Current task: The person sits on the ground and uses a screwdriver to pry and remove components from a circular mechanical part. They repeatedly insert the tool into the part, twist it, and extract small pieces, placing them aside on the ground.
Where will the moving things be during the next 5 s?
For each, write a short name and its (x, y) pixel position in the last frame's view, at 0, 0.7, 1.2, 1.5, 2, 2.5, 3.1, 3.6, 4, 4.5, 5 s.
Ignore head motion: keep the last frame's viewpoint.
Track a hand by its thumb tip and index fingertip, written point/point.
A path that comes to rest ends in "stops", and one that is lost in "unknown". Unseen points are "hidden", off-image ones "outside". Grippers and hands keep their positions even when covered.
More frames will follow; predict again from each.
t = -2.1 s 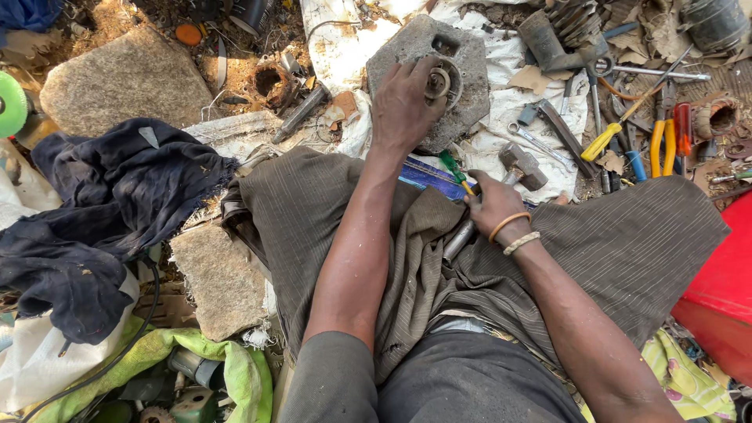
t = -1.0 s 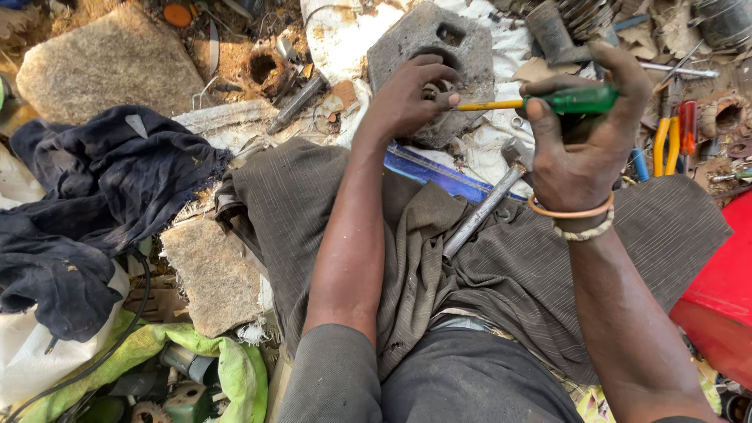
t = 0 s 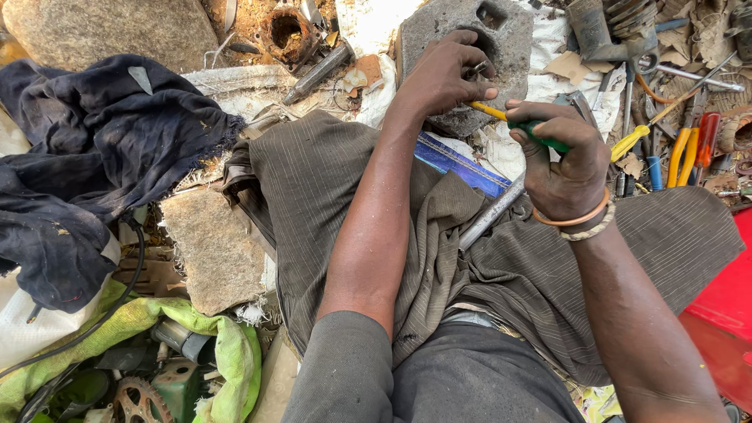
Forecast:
green-handled screwdriver with yellow shaft: (512, 120) (507, 103) (517, 105) (513, 112) (520, 119) (527, 122) (518, 103) (522, 99) stops
left hand: (493, 95)/(488, 71) (490, 85)/(488, 63) (496, 87)/(487, 58) (498, 92)/(490, 61) (499, 95)/(488, 57) (493, 89)/(492, 55) (489, 80)/(491, 49) (493, 80)/(493, 51) (493, 78)/(491, 48) stops
right hand: (513, 125)/(544, 119) (535, 132)/(523, 109) (531, 115)/(554, 100) (524, 125)/(555, 121) (530, 124)/(558, 121) (539, 131)/(568, 129) (546, 130)/(540, 105) (539, 108)/(567, 105) (534, 95)/(559, 83) (539, 105)/(551, 86) (545, 108)/(549, 95)

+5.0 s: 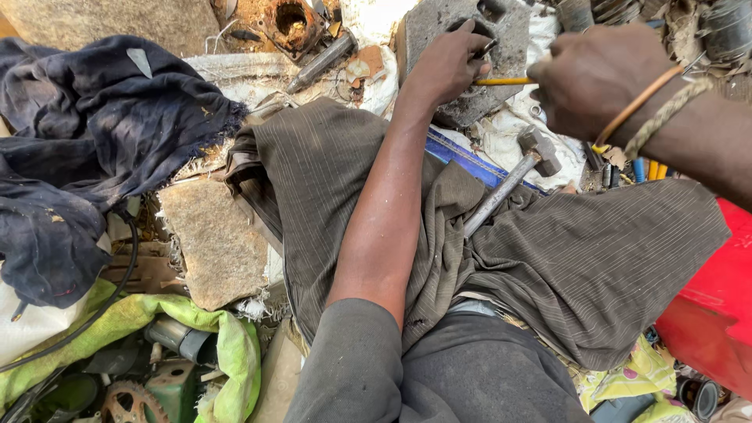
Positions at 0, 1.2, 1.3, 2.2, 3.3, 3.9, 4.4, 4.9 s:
green-handled screwdriver with yellow shaft: (524, 81) (525, 72) (530, 82) (524, 84) (512, 57) (531, 81) stops
right hand: (548, 91)/(551, 79) (550, 83)/(553, 69) (556, 89)/(561, 78) (543, 97)/(555, 91) (523, 61)/(534, 37) (546, 93)/(568, 66) (545, 90)/(576, 62) (550, 91)/(573, 69)

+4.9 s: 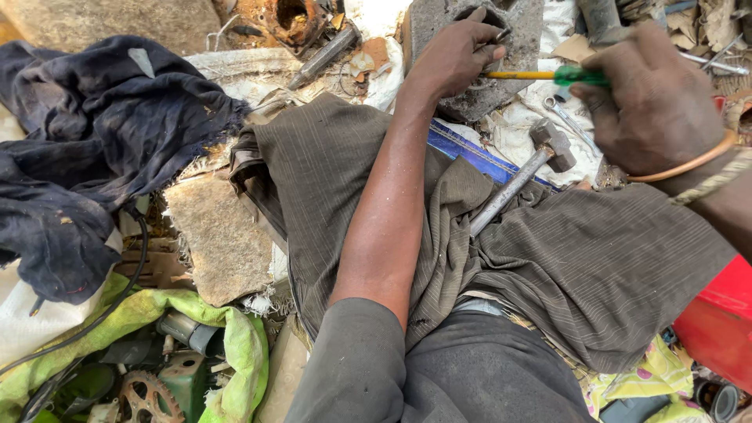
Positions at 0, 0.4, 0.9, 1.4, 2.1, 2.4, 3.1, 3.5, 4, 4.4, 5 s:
green-handled screwdriver with yellow shaft: (555, 75) (551, 70) (544, 65) (546, 72) (557, 65) (549, 66) (553, 38) (600, 10) outside (588, 7) (586, 1)
circular metal part with shaft: (485, 55) (488, 56) (487, 56) (483, 54) (488, 53) (485, 55) (490, 51) (500, 42) (503, 43) (508, 39) (502, 42)
left hand: (503, 49)/(497, 30) (503, 50)/(497, 36) (506, 51)/(499, 33) (503, 50)/(494, 36) (505, 59)/(498, 31) (502, 59)/(497, 30) (502, 45)/(505, 10) (514, 36)/(516, 20) (517, 44)/(516, 35) (539, 36)/(544, 21) (535, 37)/(543, 23)
right hand: (574, 88)/(600, 65) (568, 81)/(588, 65) (567, 69)/(586, 62) (562, 82)/(581, 60) (569, 53)/(618, 57) (564, 69)/(597, 54) (564, 33)/(602, 16) (635, 16)/outside outside outside outside

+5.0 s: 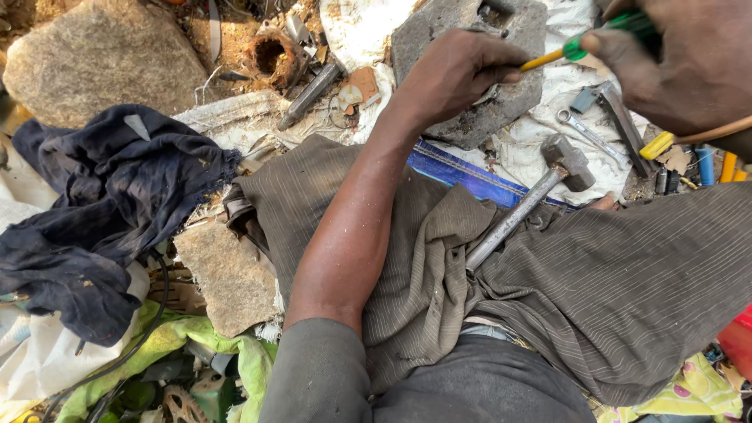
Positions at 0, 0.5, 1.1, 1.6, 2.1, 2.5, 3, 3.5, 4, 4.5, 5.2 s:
green-handled screwdriver with yellow shaft: (566, 51) (564, 59) (561, 50) (562, 35) (562, 59) (542, 53) (558, 56) (546, 62) (548, 64) (536, 65) (549, 68)
circular metal part with shaft: (485, 82) (487, 84) (479, 78) (479, 87) (481, 94) (483, 89) (482, 90) (475, 91) (455, 83) stops
left hand: (521, 77)/(531, 59) (517, 73)/(530, 60) (515, 71)/(523, 56) (514, 71)/(519, 53) (520, 77)/(519, 67) (523, 82)/(520, 62) (518, 82)/(520, 66) (512, 80)/(512, 68) (466, 4)/(453, 3) outside/(405, 12) outside/(412, 12)
right hand: (590, 48)/(612, 36) (595, 36)/(614, 48) (580, 50)/(588, 39) (581, 32)/(586, 29) outside/(635, 22) outside/(617, 44) outside/(620, 33) (572, 26)/(588, 26) (578, 50)/(592, 43) (552, 59)/(586, 19) (510, 71)/(538, 39)

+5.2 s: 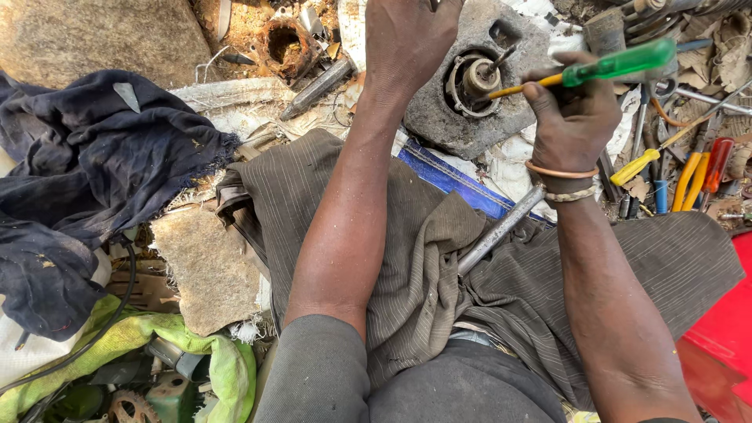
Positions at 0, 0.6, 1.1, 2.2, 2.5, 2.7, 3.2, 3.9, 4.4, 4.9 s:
green-handled screwdriver with yellow shaft: (566, 78) (508, 101) (495, 88) (521, 101) (519, 104) (521, 109) (566, 96) (578, 149) (572, 137) (560, 142)
circular metal part with shaft: (478, 81) (479, 78) (472, 79) (475, 83) (481, 78) (480, 81) (482, 84) (486, 95) stops
left hand: outside/(441, 10) outside outside outside (460, 56)/(448, 51) (465, 69)/(449, 62) (484, 77)/(453, 68) (491, 88)/(478, 67) (495, 118)/(497, 43) (495, 123)/(505, 68)
right hand: (528, 77)/(559, 50) (482, 101)/(492, 108) (471, 101)/(480, 98) (498, 97)/(499, 94) (490, 104)/(498, 106) (488, 104)/(499, 107) (530, 72)/(539, 71) (565, 122)/(570, 130) (581, 143)/(622, 157) (562, 158)/(595, 174)

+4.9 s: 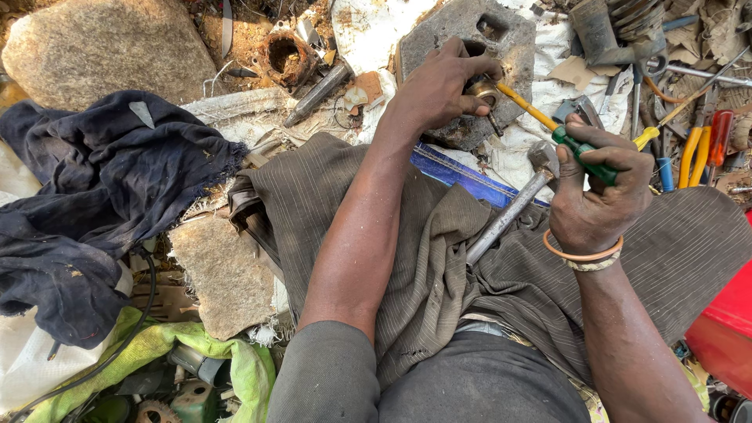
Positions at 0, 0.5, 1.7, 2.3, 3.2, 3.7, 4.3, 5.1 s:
green-handled screwdriver with yellow shaft: (556, 129) (551, 122) (572, 91) (569, 111) (573, 97) (587, 76) (583, 84) (587, 110)
left hand: (492, 120)/(497, 66) (494, 116)/(494, 70) (495, 114)/(487, 36) (495, 117)/(489, 39) (493, 117)/(494, 48) (492, 117)/(487, 42) (493, 121)/(489, 42) (496, 124)/(496, 71)
right hand: (559, 145)/(592, 157) (556, 134)/(587, 146) (595, 99)/(612, 96) (582, 136)/(595, 111) (576, 110)/(581, 97) (604, 85)/(616, 51) (600, 92)/(628, 64) (621, 109)/(626, 123)

